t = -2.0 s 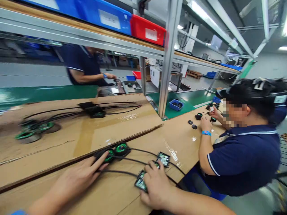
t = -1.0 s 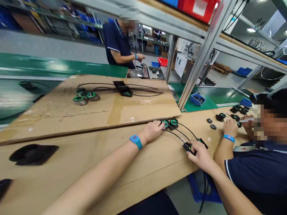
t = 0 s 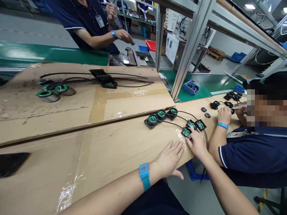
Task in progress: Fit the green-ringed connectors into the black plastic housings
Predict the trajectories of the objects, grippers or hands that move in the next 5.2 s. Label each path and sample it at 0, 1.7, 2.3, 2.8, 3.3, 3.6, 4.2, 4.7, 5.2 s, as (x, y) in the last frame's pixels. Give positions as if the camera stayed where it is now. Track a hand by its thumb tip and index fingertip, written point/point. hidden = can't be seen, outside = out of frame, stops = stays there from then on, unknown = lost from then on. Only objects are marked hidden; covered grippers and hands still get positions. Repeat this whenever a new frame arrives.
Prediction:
black plastic housing: (13, 164) (13, 164) (13, 164) (17, 154) (51, 146) (40, 155) (49, 157) (58, 162) (53, 170)
green-ringed connector with cable and circuit box: hidden (22, 108) (22, 108) (22, 108) (31, 104) (11, 137) (62, 180) (56, 188) (62, 177)
right hand: (187, 138)/(189, 139) (187, 141)/(196, 125) (162, 170)/(168, 159) (73, 130)/(81, 119) (31, 109)/(42, 101) (16, 144)/(19, 132) (61, 178)/(74, 175) (50, 196)/(61, 185) (66, 178)/(60, 176)

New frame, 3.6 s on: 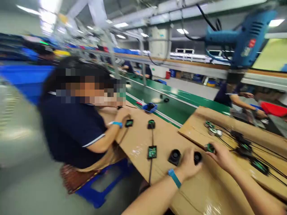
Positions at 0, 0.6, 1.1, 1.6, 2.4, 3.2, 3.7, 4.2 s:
black plastic housing: (197, 158) (200, 162) (203, 171) (202, 174) (209, 182) (219, 178) (212, 180) (212, 184)
green-ringed connector with cable and circuit box: (210, 148) (217, 195) (218, 199) (219, 193) (216, 184) (225, 179) (216, 180) (219, 184)
left hand: (202, 166)/(198, 151) (205, 171)/(200, 158) (210, 180)/(207, 164) (209, 184)/(207, 170) (212, 187)/(214, 174) (218, 207)/(208, 162) (185, 176)/(183, 163) (169, 163)/(172, 152)
right hand: (209, 152)/(209, 146) (216, 192)/(221, 199) (213, 201)/(218, 200) (220, 197)/(215, 190) (213, 188)/(220, 174) (217, 182)/(219, 175) (214, 181)/(214, 175) (226, 191)/(223, 176)

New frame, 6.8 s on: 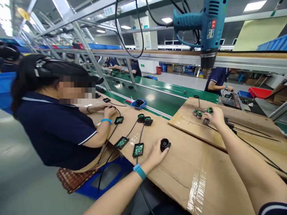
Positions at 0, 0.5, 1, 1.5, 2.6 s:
black plastic housing: (165, 145) (194, 154) (194, 158) (197, 164) (193, 156)
green-ringed connector with cable and circuit box: (209, 111) (225, 150) (204, 159) (202, 163) (198, 156)
left hand: (167, 149)/(164, 140) (199, 161)/(197, 150) (198, 165)/(199, 153) (199, 168)/(202, 156) (185, 158)/(187, 145)
right hand: (206, 113)/(209, 109) (221, 153)/(228, 140) (203, 165)/(204, 153) (197, 164)/(200, 157) (192, 162)/(194, 157)

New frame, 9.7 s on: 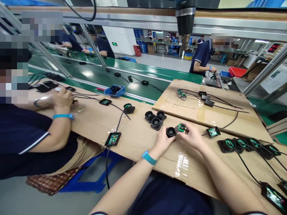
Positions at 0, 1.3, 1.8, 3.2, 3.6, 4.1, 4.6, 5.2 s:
black plastic housing: (171, 132) (177, 136) (183, 132) (213, 143) stops
black plastic housing: (156, 123) (156, 123) (156, 123) (156, 123) (163, 126) (172, 130) (169, 131) (171, 134)
green-ringed connector with cable and circuit box: (181, 128) (178, 135) (185, 130) (215, 142) stops
green-ringed connector with cable and circuit box: (183, 97) (183, 97) (183, 97) (183, 97) (182, 94) (182, 98) (183, 139) (183, 138)
left hand: (176, 137)/(170, 128) (179, 143)/(177, 129) (170, 142)/(169, 126) (201, 141)/(202, 130) (162, 115)/(164, 113) (176, 136)/(174, 127) (172, 135)/(170, 127) (174, 139)/(171, 130)
right hand: (180, 132)/(180, 123) (175, 138)/(175, 132) (177, 134)/(178, 130) unknown

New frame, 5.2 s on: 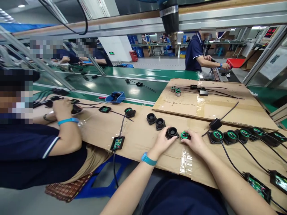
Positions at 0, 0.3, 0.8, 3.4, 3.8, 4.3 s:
black plastic housing: (172, 133) (173, 134) (175, 136) (174, 135) (149, 145) (138, 118)
green-ringed connector with cable and circuit box: (185, 136) (185, 130) (177, 134) (173, 132) (148, 145) (136, 116)
left hand: (176, 137)/(172, 128) (177, 138)/(174, 130) (176, 139)/(177, 131) (182, 147)/(171, 127) (153, 146)/(152, 138) (139, 120)/(140, 113)
right hand: (182, 140)/(184, 132) (182, 135)/(186, 125) (175, 138)/(177, 130) (177, 133)/(177, 131) (173, 149)/(169, 135) (155, 167)/(152, 161)

